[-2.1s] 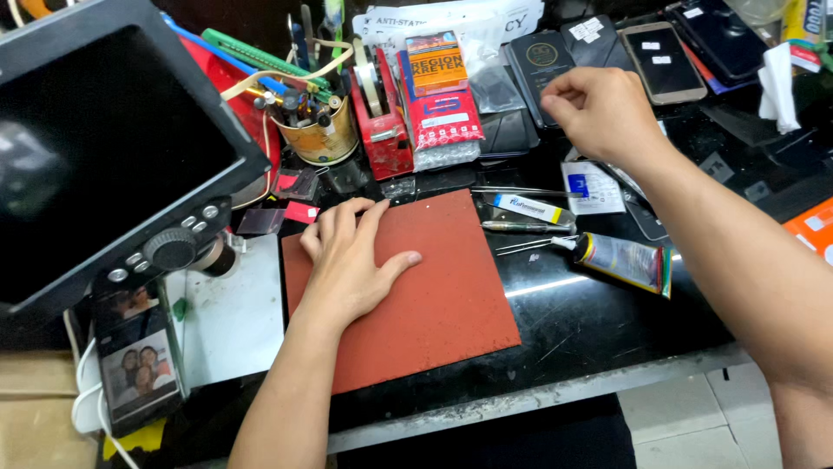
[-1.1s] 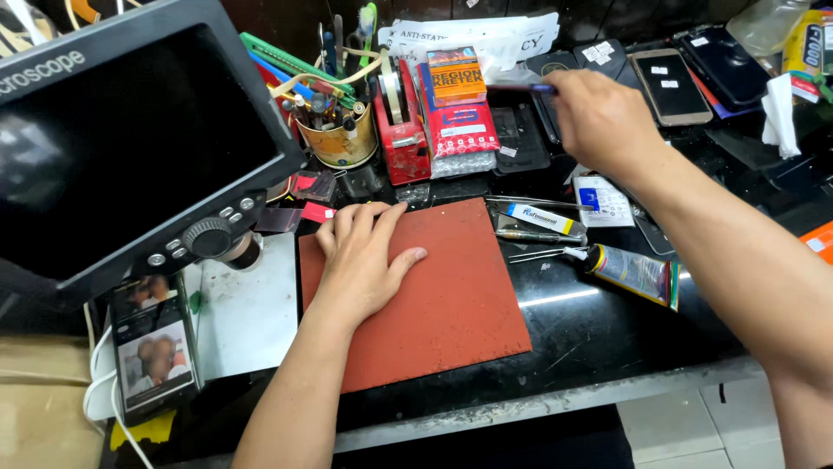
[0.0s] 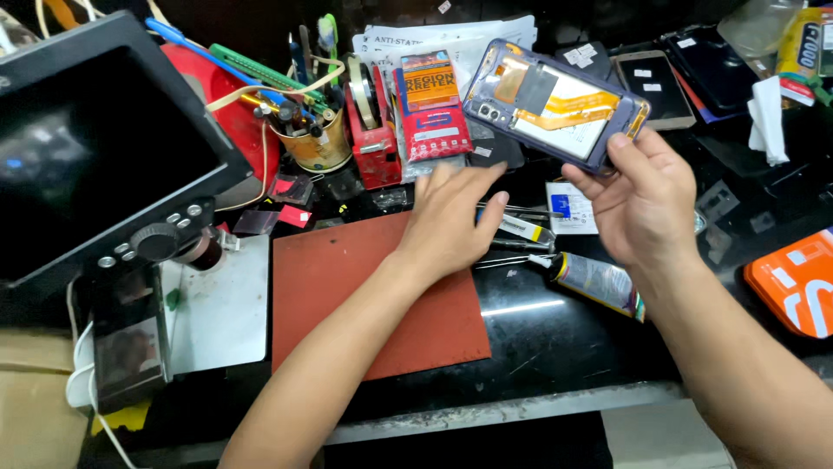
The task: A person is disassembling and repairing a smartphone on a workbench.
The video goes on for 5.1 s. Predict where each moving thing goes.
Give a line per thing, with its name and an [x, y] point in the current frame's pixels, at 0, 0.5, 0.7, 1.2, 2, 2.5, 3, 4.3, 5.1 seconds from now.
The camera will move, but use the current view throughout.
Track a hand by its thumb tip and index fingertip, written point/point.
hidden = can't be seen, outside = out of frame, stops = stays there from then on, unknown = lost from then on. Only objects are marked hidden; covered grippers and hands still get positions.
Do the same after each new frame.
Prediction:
smartphone body with black screen and orange flex cables: [556, 107] [354, 215] [366, 222] [413, 248] [405, 261] [406, 266] [412, 259] [434, 246] [445, 206]
purple phone midframe: [556, 107] [354, 215] [366, 222] [411, 250] [405, 261] [406, 266] [412, 259] [434, 246] [445, 206]
left hand: [501, 198]/[504, 168] [339, 246]/[325, 171] [365, 235]/[322, 177] [353, 238]/[370, 230] [351, 266]/[360, 270] [360, 272]/[373, 248] [391, 301]/[379, 246] [412, 327]/[419, 313] [389, 277]/[397, 244]
right hand: [612, 137]/[602, 114] [404, 258]/[388, 238] [403, 267]/[392, 221] [434, 247]/[424, 220] [422, 260]/[416, 214] [416, 271]/[421, 227] [415, 259]/[419, 245] [455, 237]/[437, 228] [440, 236]/[448, 211]

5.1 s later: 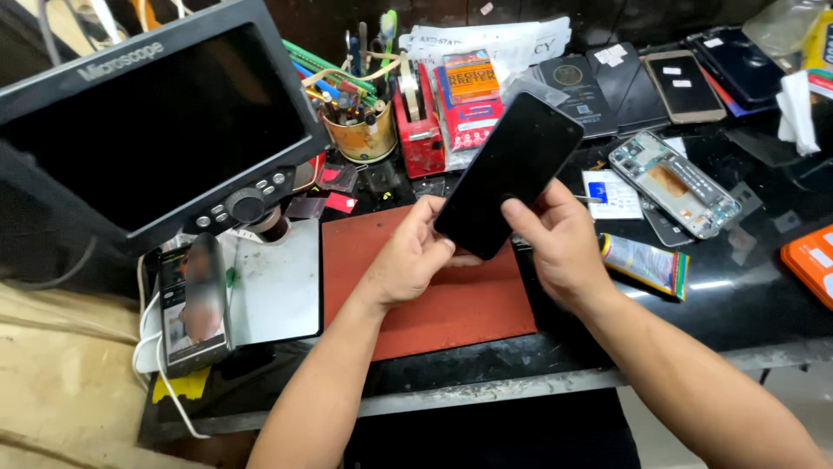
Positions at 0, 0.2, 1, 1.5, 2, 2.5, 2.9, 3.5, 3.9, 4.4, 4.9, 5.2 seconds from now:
smartphone body with black screen and orange flex cables: [509, 175] [502, 185] [473, 207] [483, 203] [487, 206] [471, 213] [462, 244] [473, 221] [481, 212] [506, 160] [429, 219] [412, 204]
purple phone midframe: [509, 175] [503, 185] [478, 205] [489, 200] [493, 203] [477, 210] [467, 241] [477, 220] [485, 210] [508, 159] [436, 220] [414, 209]
left hand: [453, 244]/[461, 212] [445, 255]/[453, 219] [411, 230]/[416, 183] [405, 229]/[427, 209] [405, 234]/[420, 211] [404, 232]/[412, 213] [422, 236]/[425, 208] [464, 274]/[471, 206] [472, 291]/[482, 217] [456, 242]/[453, 195] [400, 191]/[439, 186] [372, 187]/[421, 171]
right hand: [506, 202]/[511, 180] [535, 186]/[528, 178] [510, 204]/[507, 176] [519, 194]/[518, 167] [521, 198]/[520, 169] [503, 223]/[498, 188] [466, 242]/[459, 222] [472, 223]/[473, 203] [487, 209]/[488, 194] [516, 171]/[521, 151] [459, 211]/[433, 217] [435, 271]/[420, 231]

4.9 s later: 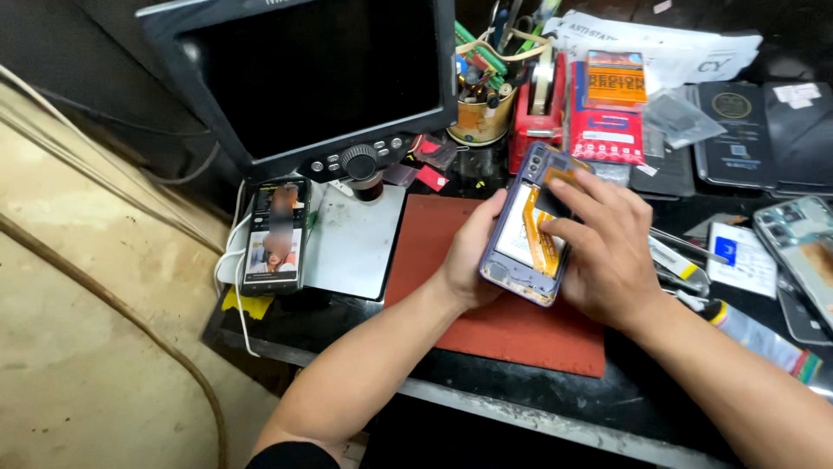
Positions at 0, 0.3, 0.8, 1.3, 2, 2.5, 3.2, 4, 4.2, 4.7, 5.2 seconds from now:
smartphone body with black screen and orange flex cables: [531, 224] [518, 203] [434, 290] [418, 297] [400, 294] [391, 283] [400, 292] [393, 295] [395, 294] [389, 290] [397, 293]
purple phone midframe: [531, 224] [516, 204] [433, 289] [433, 296] [483, 258] [472, 250] [493, 262] stops
craft knife with dark handle: [677, 283] [677, 283] [677, 283] [677, 283] [677, 283] [677, 283] [677, 283] [628, 221] [611, 248] [523, 346] [523, 349]
left hand: [507, 185]/[549, 191] [481, 173]/[536, 169] [398, 288]/[440, 255] [379, 292]/[420, 265] [358, 305]/[409, 261] [345, 297]/[418, 253] [356, 303]/[404, 253] [353, 317]/[400, 262] stops
right hand: [571, 227]/[541, 224] [521, 280]/[519, 234] [476, 362]/[459, 331] [477, 372]/[463, 340] [499, 327]/[490, 294] [490, 315]/[479, 283] [612, 227]/[611, 216] [623, 224]/[599, 203] [604, 259]/[586, 233] [531, 361]/[506, 335] [535, 367]/[506, 343]

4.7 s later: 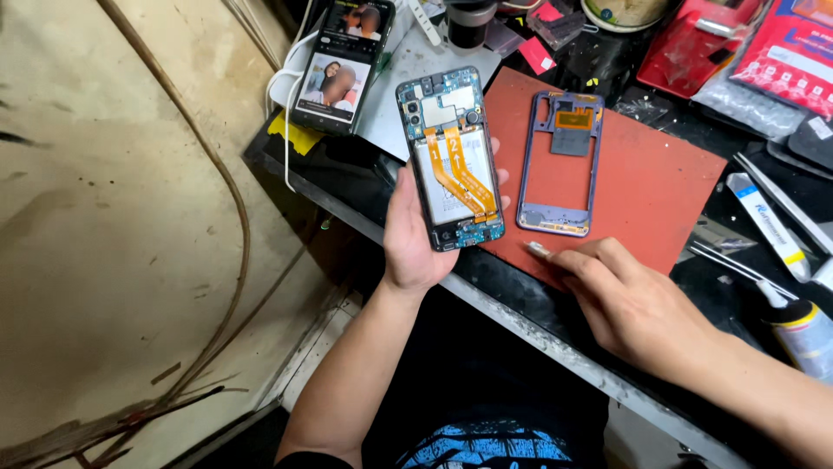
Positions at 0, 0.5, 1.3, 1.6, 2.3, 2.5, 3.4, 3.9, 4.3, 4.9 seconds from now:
smartphone body with black screen and orange flex cables: [450, 159] [459, 165] [466, 181] [474, 182] [528, 166] [528, 166] [560, 179] [572, 189] [518, 158] [514, 153]
craft knife with dark handle: [573, 270] [563, 271] [565, 274] [565, 276] [663, 256] [658, 251] [664, 235] [701, 213] outside [806, 166]
left hand: [404, 171]/[467, 129] [411, 172]/[470, 130] [413, 184]/[488, 148] [424, 188]/[498, 150] [479, 167]/[544, 129] [473, 169]/[537, 124] [506, 186]/[578, 145] [526, 202]/[582, 168] [482, 174]/[528, 122] [478, 170]/[520, 122]
right hand: [570, 288]/[555, 254] [570, 295]/[550, 261] [568, 296]/[549, 262] [576, 301]/[556, 270] [656, 269]/[649, 245] [649, 265]/[644, 241] [671, 251]/[651, 228] [710, 221]/[706, 198] outside [782, 178]/[798, 169]

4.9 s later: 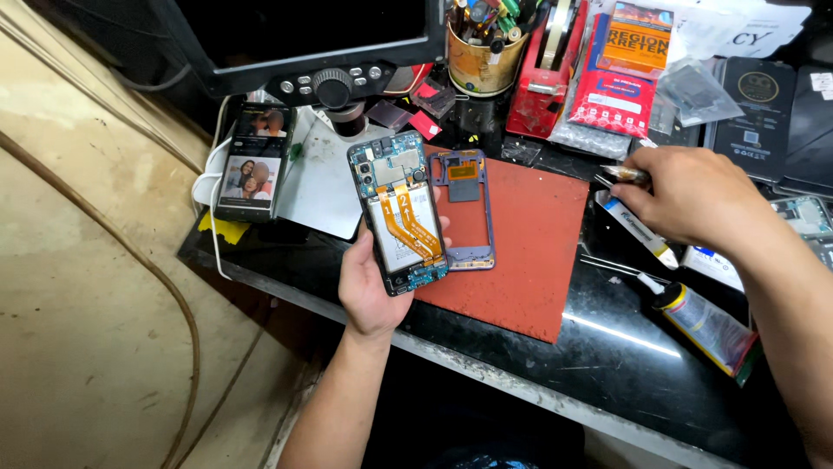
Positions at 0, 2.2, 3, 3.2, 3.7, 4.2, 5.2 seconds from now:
smartphone body with black screen and orange flex cables: [398, 212] [400, 220] [406, 219] [408, 222] [411, 220] [420, 218] [419, 219]
craft knife with dark handle: [638, 177] [639, 256] [474, 205] [485, 201] [495, 199] [474, 190] [472, 193]
left hand: [369, 233]/[400, 187] [363, 232]/[409, 191] [368, 234]/[410, 188] [370, 238]/[419, 194] [372, 239]/[423, 199] [392, 245]/[424, 202] [391, 243]/[426, 204]
right hand: [620, 190]/[633, 181] [613, 266]/[615, 253] [471, 218]/[468, 192] [484, 205]/[476, 182] [489, 204]/[480, 177] [487, 205]/[478, 191] [480, 207]/[472, 184]

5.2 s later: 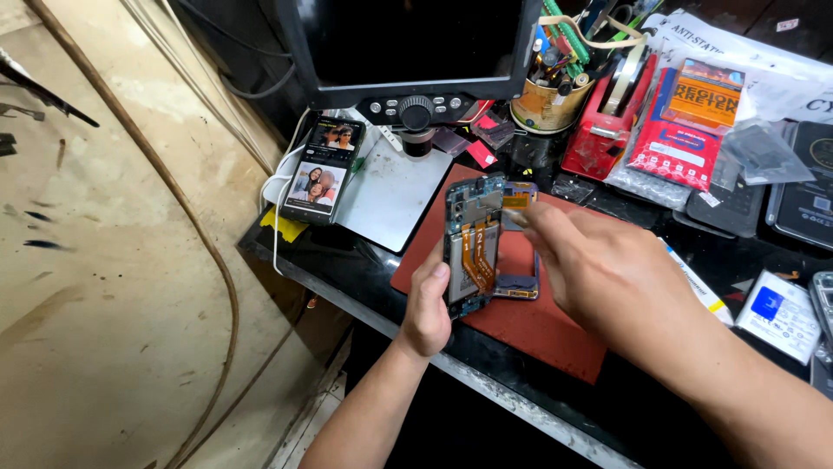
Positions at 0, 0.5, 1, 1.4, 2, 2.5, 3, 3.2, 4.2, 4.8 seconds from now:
smartphone body with black screen and orange flex cables: [472, 245] [475, 245] [472, 244] [469, 242] [455, 239] [435, 232] [436, 232] [439, 234] [471, 249] [461, 245]
craft knife with dark handle: [531, 228] [529, 226] [542, 232] [531, 224] [554, 219] [596, 215] [584, 244] [599, 253] stops
long metal tweezers: hidden hidden hidden hidden hidden hidden hidden [611, 215] [536, 214] [581, 206]
left hand: [444, 265]/[480, 232] [443, 263]/[480, 229] [442, 260]/[478, 226] [438, 257]/[476, 224] [423, 251]/[461, 212] [403, 243]/[441, 202] [410, 246]/[427, 202] [411, 247]/[449, 207] [434, 258]/[478, 227] [428, 259]/[474, 220]
right hand: [536, 242]/[531, 219] [531, 237]/[553, 205] [520, 248]/[545, 202] [539, 229]/[533, 199] [549, 225]/[547, 190] [601, 227]/[598, 204] [589, 253]/[597, 232] [604, 227]/[625, 216] [531, 238]/[523, 201] [578, 220]/[572, 210]

